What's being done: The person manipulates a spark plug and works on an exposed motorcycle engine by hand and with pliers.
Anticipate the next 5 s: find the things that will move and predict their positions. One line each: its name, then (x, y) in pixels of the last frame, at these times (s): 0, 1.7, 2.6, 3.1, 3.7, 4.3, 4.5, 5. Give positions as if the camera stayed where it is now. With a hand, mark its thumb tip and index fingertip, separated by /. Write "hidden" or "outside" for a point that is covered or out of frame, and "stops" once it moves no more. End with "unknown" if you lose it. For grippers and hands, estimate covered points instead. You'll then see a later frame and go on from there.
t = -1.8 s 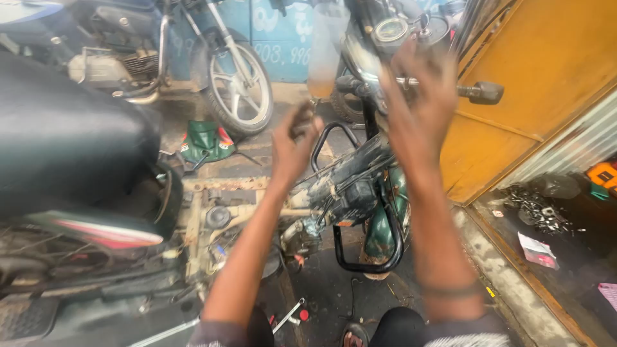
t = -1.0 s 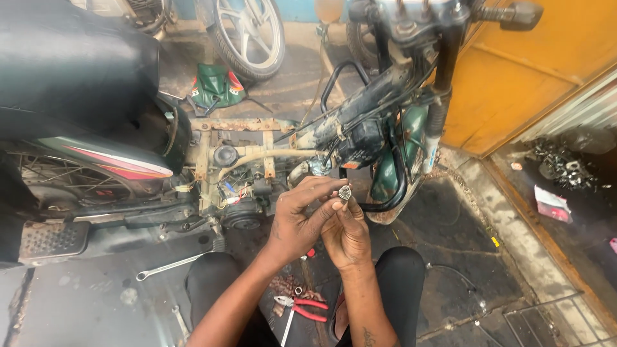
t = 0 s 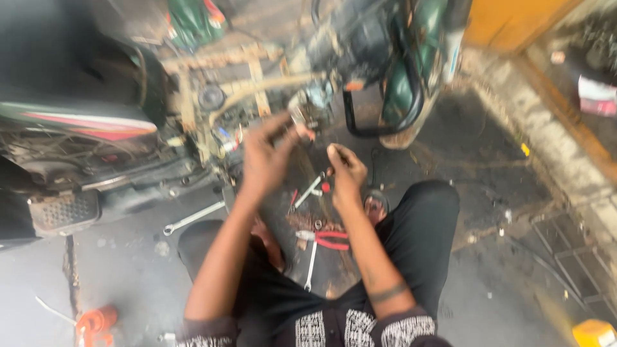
spark plug with shiny threads: (298, 116) hidden (255, 65) (255, 71) (257, 71) hidden hidden hidden
tubular metal spark plug socket: hidden hidden (303, 161) (293, 99) (278, 94) stops
long offset ring spanner: (312, 258) (312, 258) (312, 258) (312, 258) (312, 258) (312, 258) (310, 243) (303, 230)
red-handled pliers: (323, 238) (323, 238) (323, 238) (323, 238) (323, 238) (323, 238) (323, 238) (312, 208)
left hand: (302, 130)/(295, 114) (270, 80)/(263, 88) (261, 69)/(255, 65) (263, 78)/(255, 66) (263, 78)/(256, 68) (261, 89)/(253, 100) (263, 94)/(259, 108) (269, 85)/(265, 87)
right hand: (332, 153)/(333, 149) (285, 167)/(283, 169) (307, 188)/(314, 183) (316, 134)/(320, 137) (310, 125)/(312, 128) (309, 237)/(312, 237) (307, 253)/(310, 252) (307, 243)/(302, 241)

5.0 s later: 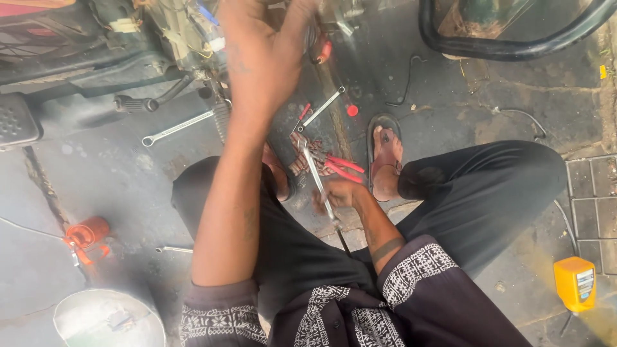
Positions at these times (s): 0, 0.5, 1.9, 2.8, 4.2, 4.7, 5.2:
tubular metal spark plug socket: (345, 27) (345, 27) hidden hidden hidden (352, 96) (353, 76)
long offset ring spanner: (318, 181) (325, 123) (350, 62) (353, 64) (399, 47) stops
red-handled pliers: (335, 165) (329, 179) stops
left hand: outside (324, 2)/outside (316, 15)/outside (351, 12)/outside (263, 5)/outside outside outside
right hand: (322, 200)/(315, 196) (321, 136)/(333, 122) (349, 64)/(358, 60) (342, 64)/(356, 63) (344, 105)/(352, 97) (342, 113)/(350, 104) (345, 78)/(352, 75)

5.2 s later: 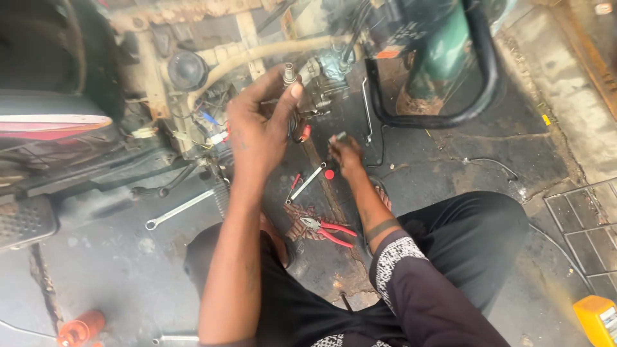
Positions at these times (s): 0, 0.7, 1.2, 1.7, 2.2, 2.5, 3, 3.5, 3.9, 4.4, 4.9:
spark plug with shiny threads: (289, 75) (308, 79) (319, 76) (325, 72) (321, 72) (323, 70) (325, 72) (326, 73) (325, 73) (321, 77) (317, 125)
tubular metal spark plug socket: (339, 138) (334, 112) (328, 108) stops
left hand: (297, 90)/(283, 69) (318, 91)/(302, 71) (326, 87)/(314, 66) (335, 86)/(318, 63) (329, 84)/(314, 63) (331, 84)/(314, 60) (334, 85)/(318, 61) (334, 85)/(320, 61) (334, 86)/(319, 62) (331, 89)/(316, 65) (321, 134)/(310, 115)
right hand: (332, 140)/(337, 137) (342, 116)/(340, 113) (335, 105)/(332, 115) (327, 112)/(331, 107) (332, 110)/(333, 113) (332, 110)/(333, 108) (333, 106)/(332, 110) (330, 109)/(331, 107) (330, 108)/(332, 107) (337, 105)/(336, 109) (335, 105)/(332, 113)

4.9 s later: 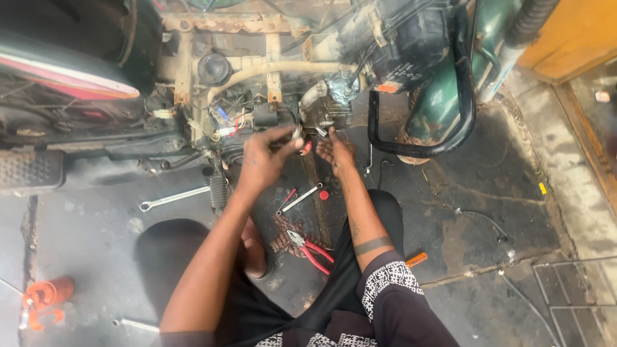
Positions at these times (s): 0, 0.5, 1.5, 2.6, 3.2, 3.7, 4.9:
spark plug with shiny threads: (297, 133) (265, 156) stops
left hand: (299, 142)/(293, 124) (269, 164)/(263, 152) (267, 161)/(259, 148) stops

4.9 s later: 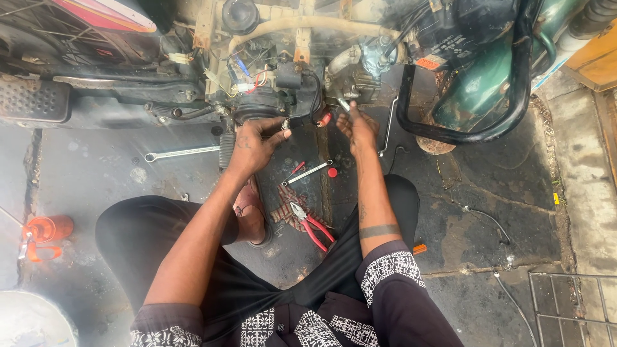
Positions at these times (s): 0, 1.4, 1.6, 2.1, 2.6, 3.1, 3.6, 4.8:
tubular metal spark plug socket: (344, 104) (344, 106) (344, 104) (344, 105) (344, 106) (344, 106) (345, 106) (314, 172)
right hand: (351, 105)/(350, 107) (353, 105)/(350, 110) (349, 105)/(351, 107) (348, 106)/(351, 108) (352, 107)/(348, 111) (352, 106)/(345, 114) (347, 109)/(349, 108) (314, 180)/(315, 177)

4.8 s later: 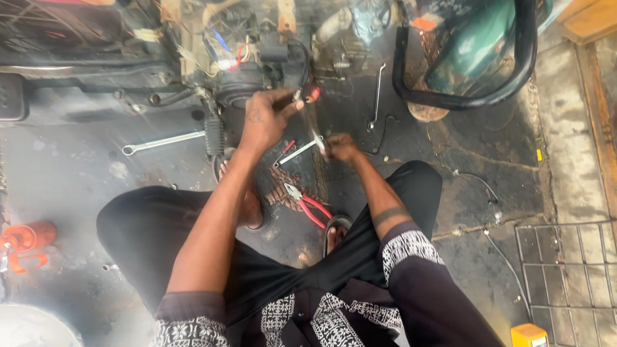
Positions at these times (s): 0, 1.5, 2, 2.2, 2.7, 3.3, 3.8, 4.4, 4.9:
spark plug with shiny threads: (298, 95) (319, 102) (319, 94) (320, 93) (324, 89) (345, 69) (326, 77) (322, 76) (307, 85)
tubular metal spark plug socket: (319, 144) hidden (319, 140) (318, 124) (325, 107) (343, 87) (330, 92) (327, 90) (312, 98)
left hand: (301, 104)/(296, 89) (322, 110)/(313, 96) (323, 101)/(314, 87) (323, 100)/(316, 87) (325, 95)/(318, 83) (339, 77)/(338, 64) (328, 74)/(327, 67) (322, 75)/(323, 67) (304, 85)/(312, 83)
right hand: (320, 151)/(320, 149) (326, 168)/(323, 163) (316, 150)/(318, 145) (312, 129)/(313, 118) (320, 115)/(325, 94) (340, 100)/(335, 86) (336, 104)/(326, 90) (334, 101)/(326, 92) (320, 112)/(319, 100)

